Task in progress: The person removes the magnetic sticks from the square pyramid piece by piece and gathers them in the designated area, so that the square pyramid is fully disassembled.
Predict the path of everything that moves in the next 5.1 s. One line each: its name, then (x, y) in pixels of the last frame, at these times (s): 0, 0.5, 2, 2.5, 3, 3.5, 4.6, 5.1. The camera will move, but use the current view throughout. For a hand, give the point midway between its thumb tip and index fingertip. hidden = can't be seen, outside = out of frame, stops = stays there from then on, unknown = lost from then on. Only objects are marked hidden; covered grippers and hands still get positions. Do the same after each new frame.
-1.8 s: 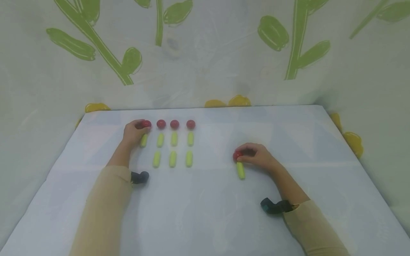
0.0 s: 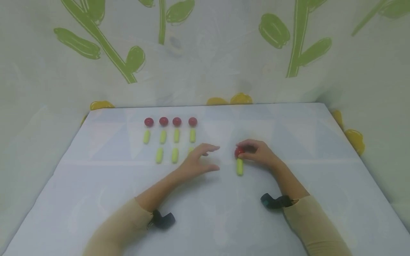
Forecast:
red magnetic ball: (239, 153) (239, 152) (237, 152) (235, 144) (224, 137) (214, 129) (207, 123) (206, 123)
yellow-green magnetic stick: (240, 167) (238, 167) (217, 159) (195, 154) (170, 150) (150, 153) (145, 156) (144, 156)
left hand: (218, 157) (238, 167) (216, 161) (194, 155) (168, 150) (148, 152) (142, 156) (142, 156)
right hand: (236, 152) (238, 153) (233, 153) (233, 145) (221, 136) (212, 129) (204, 122) (206, 122)

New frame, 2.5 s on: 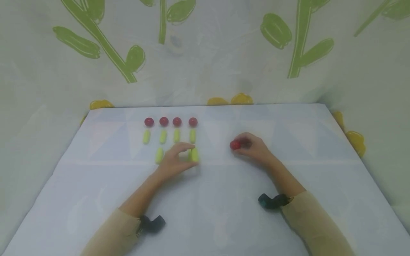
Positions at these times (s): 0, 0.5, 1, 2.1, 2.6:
red magnetic ball: (235, 145) (224, 137) (215, 130) (207, 123) (207, 123)
yellow-green magnetic stick: (195, 155) (170, 151) (150, 153) (144, 156) (144, 156)
left hand: (194, 155) (168, 151) (148, 153) (142, 156) (142, 157)
right hand: (233, 145) (222, 137) (212, 130) (205, 122) (206, 122)

